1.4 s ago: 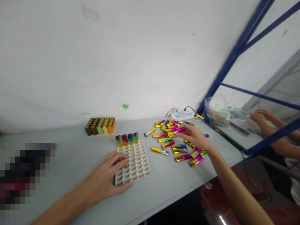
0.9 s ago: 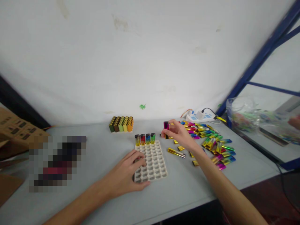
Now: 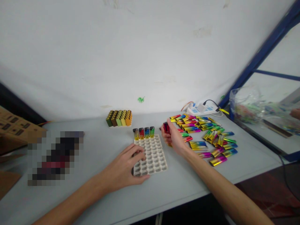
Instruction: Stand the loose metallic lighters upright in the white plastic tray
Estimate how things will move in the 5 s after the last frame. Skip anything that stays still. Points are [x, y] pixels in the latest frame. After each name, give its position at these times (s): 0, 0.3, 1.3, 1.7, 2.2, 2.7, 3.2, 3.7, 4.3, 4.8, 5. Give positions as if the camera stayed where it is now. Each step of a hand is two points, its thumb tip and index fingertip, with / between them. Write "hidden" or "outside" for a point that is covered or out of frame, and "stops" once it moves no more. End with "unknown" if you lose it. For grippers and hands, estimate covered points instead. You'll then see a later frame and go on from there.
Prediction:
magenta and gold metallic lighter: [166, 129] [165, 126] [157, 132] [156, 128] stops
gold and silver metallic lighter: [176, 145] [176, 145] [176, 145] [176, 145] [173, 134] [155, 136] [156, 140] [146, 137] [136, 134] stops
left hand: [146, 173]/[146, 162] [145, 174]/[145, 163] [144, 175]/[145, 163] [145, 168]/[145, 158] [146, 167]/[146, 157] stops
right hand: [164, 120]/[164, 132] [166, 118]/[160, 123] [155, 137]/[157, 136] [174, 131]/[175, 132] [172, 139]/[172, 136] [149, 128]/[152, 134] [149, 130]/[159, 142] unknown

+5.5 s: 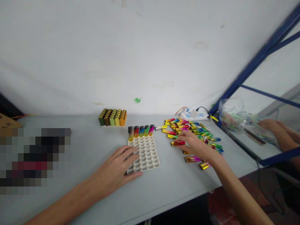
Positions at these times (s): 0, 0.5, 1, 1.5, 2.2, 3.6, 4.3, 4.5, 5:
red and gold metallic lighter: [178, 143] [162, 123] [155, 135] [154, 134] [154, 133] [137, 134] stops
green and gold metallic lighter: [175, 138] [175, 138] [175, 138] [175, 138] [175, 138] [175, 137] [156, 133] [159, 132] [159, 136]
right hand: [177, 146]/[175, 144] [164, 124]/[158, 125] [151, 127]/[154, 137] [153, 125]/[154, 140] [153, 126]/[147, 131] [177, 139]/[174, 137] [156, 132]/[158, 130] [156, 131]/[161, 131] [159, 128]/[160, 143]

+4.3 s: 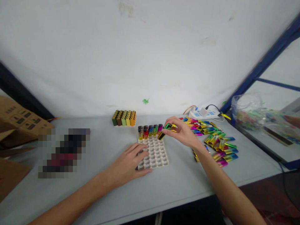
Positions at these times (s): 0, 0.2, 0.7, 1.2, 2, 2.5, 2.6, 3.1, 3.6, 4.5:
green and gold metallic lighter: [164, 131] [167, 130] [167, 134] [167, 136] [162, 132] [155, 132] stops
right hand: [164, 131]/[167, 129] [165, 129]/[169, 130] [167, 126]/[169, 141] [164, 129]/[166, 142] [161, 132]/[161, 130] [154, 133]/[155, 131] [153, 134]/[154, 130] [185, 125]/[183, 126] [217, 163]/[212, 153] [227, 137]/[221, 133]

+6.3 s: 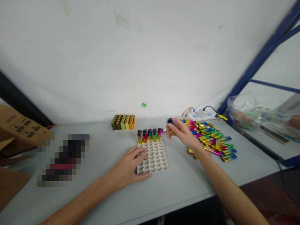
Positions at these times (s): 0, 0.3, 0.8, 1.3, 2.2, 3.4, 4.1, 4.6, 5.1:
blue and gold metallic lighter: [170, 127] [171, 133] [170, 133] [156, 136] [151, 135] stops
right hand: [170, 126]/[168, 125] [170, 126]/[169, 137] [169, 127]/[166, 136] [153, 136]/[156, 136] [153, 132]/[155, 128] [173, 131]/[175, 132] [176, 124]/[173, 131] [174, 125]/[177, 137] [171, 129]/[177, 138]

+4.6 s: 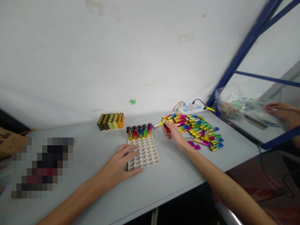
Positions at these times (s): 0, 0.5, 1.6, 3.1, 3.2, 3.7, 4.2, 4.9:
red and gold metallic lighter: [167, 129] [168, 128] [139, 134] [136, 136] stops
gold and silver metallic lighter: hidden hidden hidden hidden hidden [182, 136] [157, 132] [149, 138]
right hand: [163, 121]/[167, 132] [160, 125]/[167, 134] [139, 135]/[139, 133] [169, 124]/[166, 124] [178, 130]/[175, 129] [187, 139]/[184, 138] [161, 128]/[159, 120] [142, 132]/[141, 135]

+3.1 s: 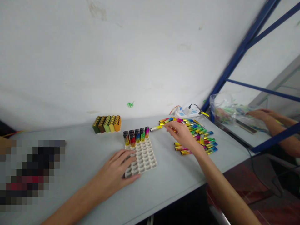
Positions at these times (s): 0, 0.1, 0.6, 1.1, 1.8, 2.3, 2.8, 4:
gold and silver metallic lighter: hidden hidden [179, 139] [155, 136] [145, 143] [150, 140] hidden [128, 146]
right hand: [166, 128]/[163, 128] [175, 134]/[172, 133] [183, 142]/[180, 141] [159, 132]/[157, 124] [140, 135]/[138, 138] [147, 129]/[153, 141] unknown

